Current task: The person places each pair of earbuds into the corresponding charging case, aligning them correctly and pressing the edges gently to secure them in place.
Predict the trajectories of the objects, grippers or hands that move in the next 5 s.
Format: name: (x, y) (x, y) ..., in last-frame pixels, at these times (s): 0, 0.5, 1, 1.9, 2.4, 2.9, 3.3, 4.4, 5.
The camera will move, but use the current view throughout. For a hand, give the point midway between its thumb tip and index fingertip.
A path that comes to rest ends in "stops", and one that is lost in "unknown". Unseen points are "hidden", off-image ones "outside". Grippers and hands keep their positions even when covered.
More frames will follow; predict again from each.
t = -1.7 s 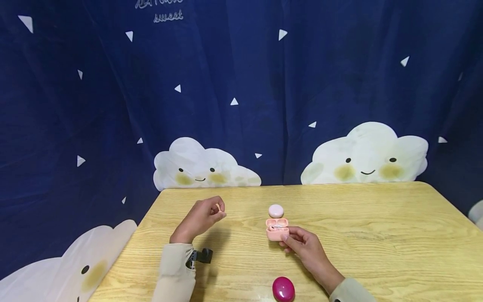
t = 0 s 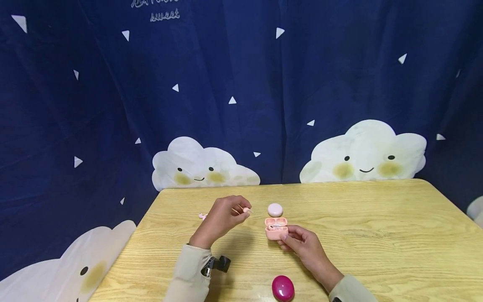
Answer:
peach earbud: (246, 211) (259, 217) (267, 222) (276, 225) (277, 228) (279, 229) (279, 230) hidden hidden
left hand: (252, 212) (263, 218) (272, 222) (278, 226) (279, 228) (281, 228) (281, 228) (284, 228) (277, 223)

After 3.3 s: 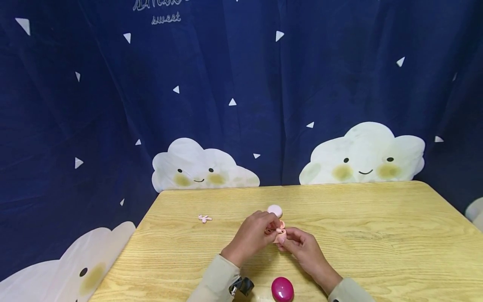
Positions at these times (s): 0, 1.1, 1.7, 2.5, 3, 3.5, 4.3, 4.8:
left hand: (281, 229) (284, 229) (277, 224) (269, 223) stops
right hand: (281, 235) (281, 235) (281, 235) (282, 234) (283, 233) (284, 233) (286, 228) (286, 226)

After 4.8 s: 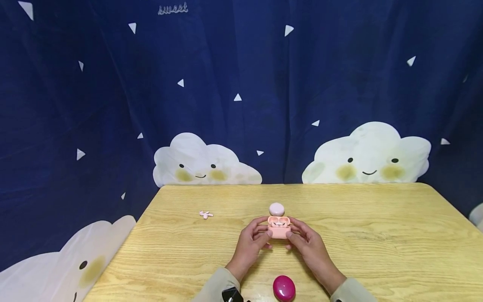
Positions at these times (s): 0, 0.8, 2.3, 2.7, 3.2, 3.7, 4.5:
peach rectangular charging case: (279, 228) (279, 228) (279, 230) (279, 230) (279, 231) (279, 235) (278, 238)
left hand: (272, 224) (272, 224) (273, 224) (273, 226) (273, 228) (275, 232) (274, 235)

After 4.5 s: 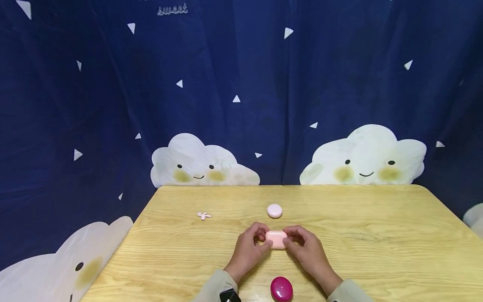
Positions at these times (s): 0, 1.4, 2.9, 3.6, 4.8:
left hand: (272, 236) (272, 235) (265, 213) (267, 207) (266, 206)
right hand: (285, 235) (285, 236) (290, 213) (287, 204) (285, 205)

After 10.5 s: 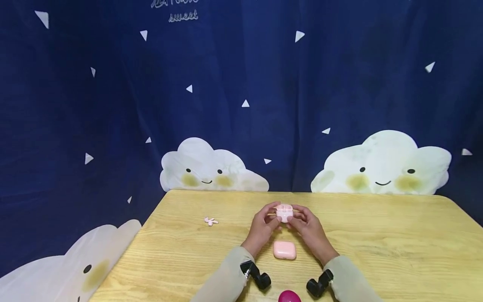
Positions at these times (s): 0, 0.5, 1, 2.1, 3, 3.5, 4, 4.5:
left hand: (283, 210) (283, 210) (283, 210) (230, 211) (213, 221) (214, 222) (214, 223) (218, 220)

